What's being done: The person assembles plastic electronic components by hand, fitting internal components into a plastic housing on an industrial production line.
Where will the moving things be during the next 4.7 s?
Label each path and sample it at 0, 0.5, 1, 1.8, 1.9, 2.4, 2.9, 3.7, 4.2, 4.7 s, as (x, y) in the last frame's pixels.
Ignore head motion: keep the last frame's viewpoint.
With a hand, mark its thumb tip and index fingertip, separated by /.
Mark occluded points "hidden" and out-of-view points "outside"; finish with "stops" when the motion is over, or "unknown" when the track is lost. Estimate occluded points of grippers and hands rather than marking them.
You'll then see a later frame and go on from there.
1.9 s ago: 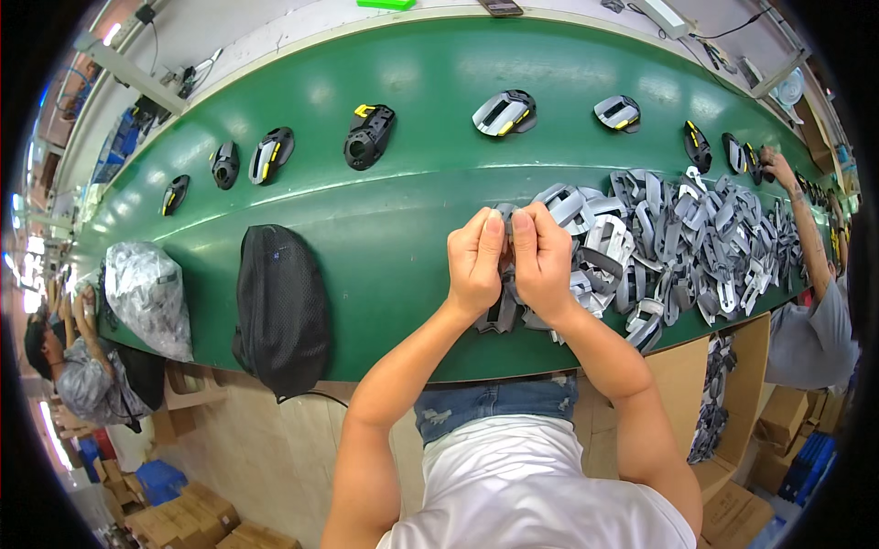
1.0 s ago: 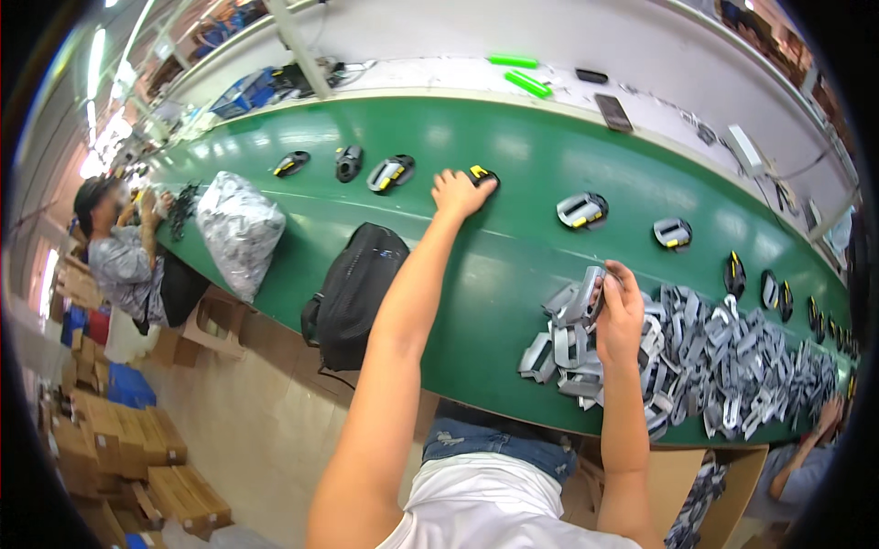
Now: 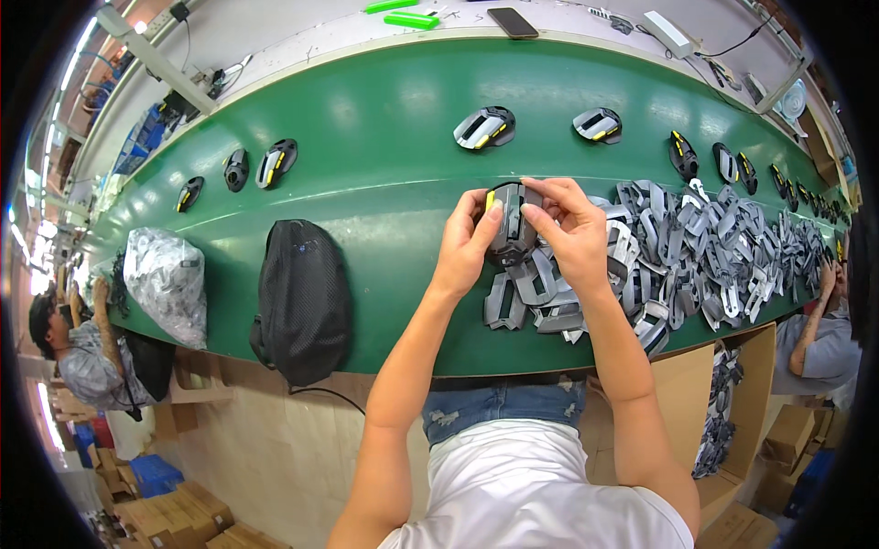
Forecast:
black mouse housing with yellow buttons: (510, 228) (499, 234) (505, 234) (502, 240) (501, 239) (489, 206) (497, 214) (519, 221) (522, 227) (520, 229)
gray slotted mouse cover: (514, 215) (504, 228) (506, 229) (501, 235) (502, 234) hidden hidden hidden hidden hidden
left hand: (497, 205)/(503, 194) (502, 224)/(490, 213) (488, 212)/(490, 214) (495, 228)/(484, 219) (495, 226)/(486, 215) (451, 195)/(483, 205) (470, 210)/(488, 199) (502, 235)/(490, 211) (496, 229)/(501, 221) (495, 237)/(493, 224)
right hand: (531, 214)/(531, 185) (519, 226)/(511, 208) (514, 236)/(510, 220) (511, 243)/(512, 230) (511, 240)/(512, 226) (528, 250)/(502, 238) (515, 227)/(505, 220) (515, 234)/(510, 214) (521, 236)/(522, 221) (515, 241)/(522, 233)

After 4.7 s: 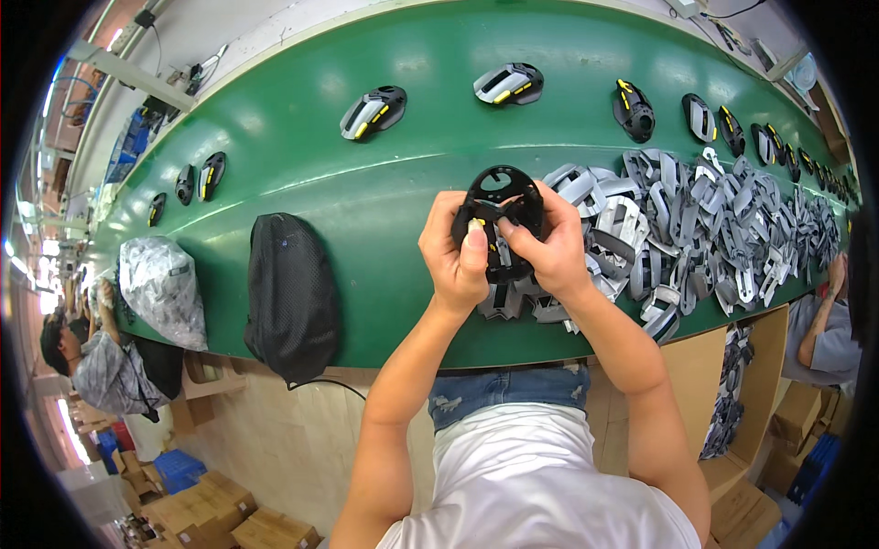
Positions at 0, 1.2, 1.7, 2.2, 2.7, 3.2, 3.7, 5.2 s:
left hand: (480, 225)/(480, 207) (491, 217)/(462, 184) (474, 209)/(434, 176) (465, 196)/(455, 179) (476, 208)/(459, 185) (467, 198)/(458, 182) (464, 195)/(458, 183) (480, 229)/(507, 194)
right hand: (506, 226)/(514, 216) (505, 219)/(512, 212) (499, 221)/(504, 213) (505, 221)/(511, 211) (504, 223)/(514, 217) (507, 218)/(516, 220) (503, 216)/(511, 215) (561, 222)/(554, 203)

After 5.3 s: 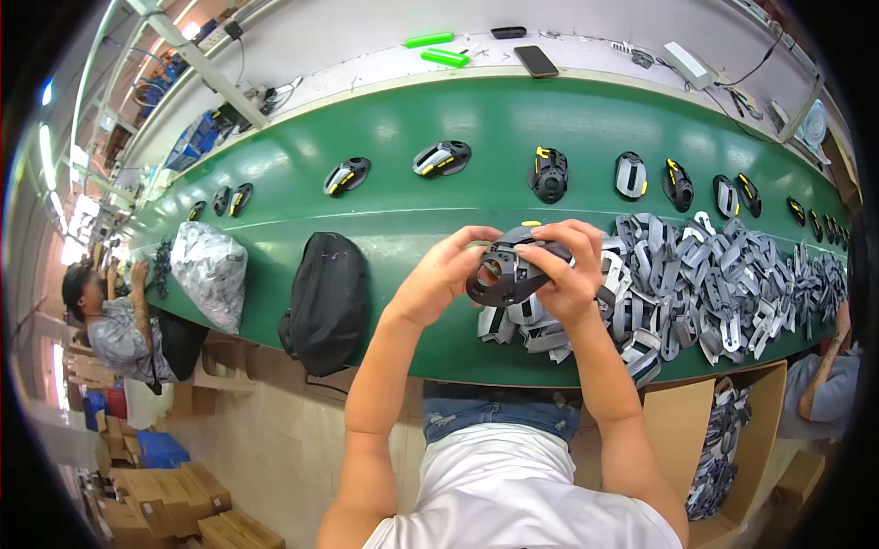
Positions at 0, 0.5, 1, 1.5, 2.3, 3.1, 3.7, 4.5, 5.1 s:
black mouse housing with yellow buttons: (512, 269) (490, 188) (479, 161) (390, 160) stops
gray slotted mouse cover: (534, 244) (496, 173) (480, 151) (392, 151) stops
gray slotted mouse cover: hidden hidden hidden hidden hidden (531, 226) (551, 238) (544, 251) (543, 226)
left hand: (480, 252)/(503, 237) (469, 190)/(449, 168) (468, 164)/(448, 156) (501, 180)/(489, 159) (502, 190)/(498, 178) (529, 200)/(525, 208) (547, 199)/(543, 214) (544, 209)/(536, 230) (535, 189)/(538, 204)
right hand: (540, 264)/(530, 245) (546, 222)/(541, 202) (538, 242)/(531, 236) (554, 223)/(553, 215) (555, 228)/(549, 221) (538, 212)/(544, 205) (560, 201)/(565, 218) (554, 214)/(556, 226) (560, 216)/(549, 211)

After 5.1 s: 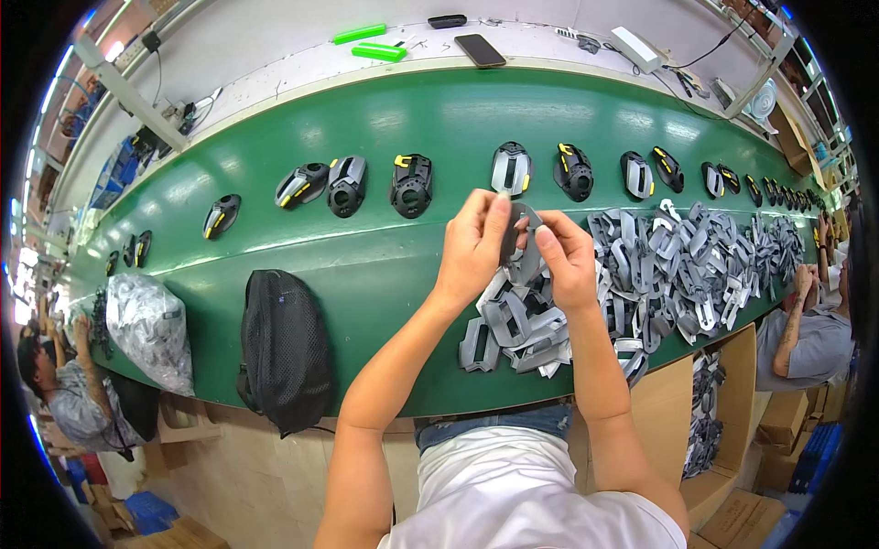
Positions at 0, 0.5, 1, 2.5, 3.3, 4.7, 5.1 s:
black mouse housing with yellow buttons: (411, 185) (411, 185) (411, 185) (411, 185) (411, 185) (467, 255) (468, 256)
gray slotted mouse cover: (521, 240) (510, 231) (533, 268) (540, 265) (535, 261) (488, 247) (480, 253)
left hand: (509, 200)/(510, 214) (493, 203)/(503, 218) (525, 226)/(524, 253) (537, 236)/(534, 255) (528, 225)/(526, 250) (451, 232)/(471, 239) (460, 238)/(468, 239)
right hand: (541, 229)/(526, 223) (548, 228)/(549, 213) (553, 231)/(540, 254) (562, 237)/(546, 259) (553, 231)/(540, 249) (508, 242)/(506, 215) (496, 251)/(500, 221)

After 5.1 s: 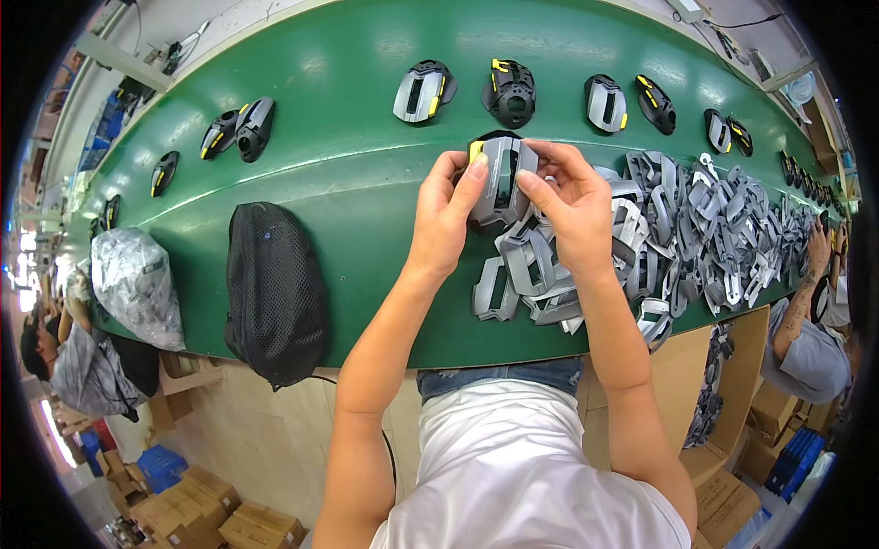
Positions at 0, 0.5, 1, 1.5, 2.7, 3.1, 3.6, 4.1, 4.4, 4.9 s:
black mouse housing with yellow buttons: (496, 184) (503, 180) (502, 178) (506, 192) (488, 183) (490, 190) (511, 203) (515, 199) (520, 200) (524, 204)
left hand: (480, 160)/(490, 162) (488, 161)/(490, 163) (501, 172)/(490, 159) (504, 187)/(496, 177) (452, 158)/(477, 182) (441, 157)/(464, 185) (482, 190)/(473, 203) (470, 174)/(479, 196) (464, 173)/(476, 198) (458, 183)/(485, 182)
right hand: (525, 180)/(530, 144) (522, 179)/(538, 146) (521, 183)/(524, 148) (519, 201)/(517, 173) (513, 198)/(505, 179) (512, 203)/(500, 191) (507, 213)/(501, 186) (510, 209)/(508, 192) (511, 212)/(506, 193) (518, 219)/(506, 201)

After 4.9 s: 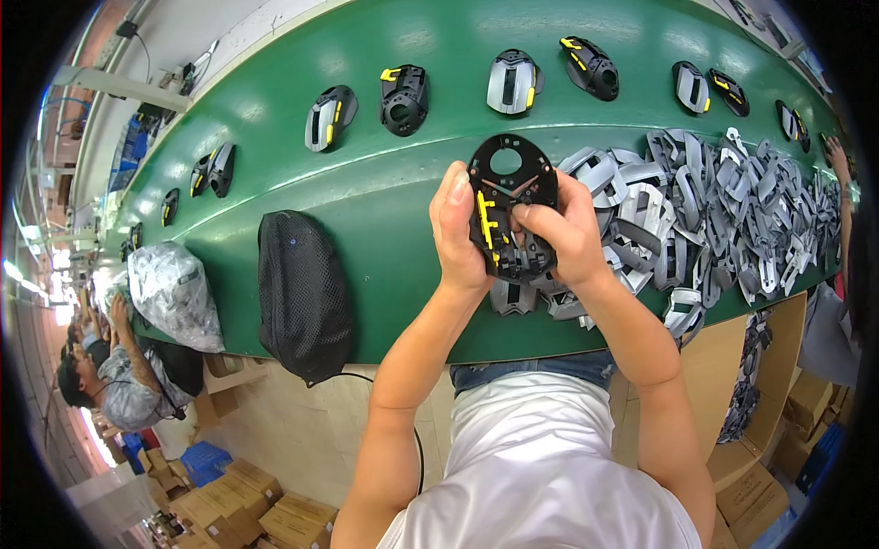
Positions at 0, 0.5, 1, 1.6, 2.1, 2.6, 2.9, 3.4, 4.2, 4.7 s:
black mouse housing with yellow buttons: (512, 205) (478, 189) (259, 116) (238, 166) stops
gray slotted mouse cover: (535, 263) (535, 263) (535, 263) (535, 263) (535, 263) (535, 263) (520, 247) (514, 189) (517, 237) (511, 247)
left hand: (458, 182)/(489, 178) (463, 158)/(477, 154) (247, 125)/(235, 130) (395, 155)/(385, 127) (484, 169)/(483, 160) (500, 183)/(497, 171) (482, 175)/(481, 167) (490, 177)/(492, 167) (513, 196)/(520, 212) (517, 199)/(530, 226)
right hand: (526, 214)/(514, 195) (519, 203)/(517, 166) (544, 228)/(540, 183) (551, 262)/(534, 200) (535, 225)/(534, 194) (549, 183)/(544, 164) (547, 251)/(523, 198) (534, 200)/(537, 168) (524, 197)/(536, 208) (526, 201)/(541, 218)

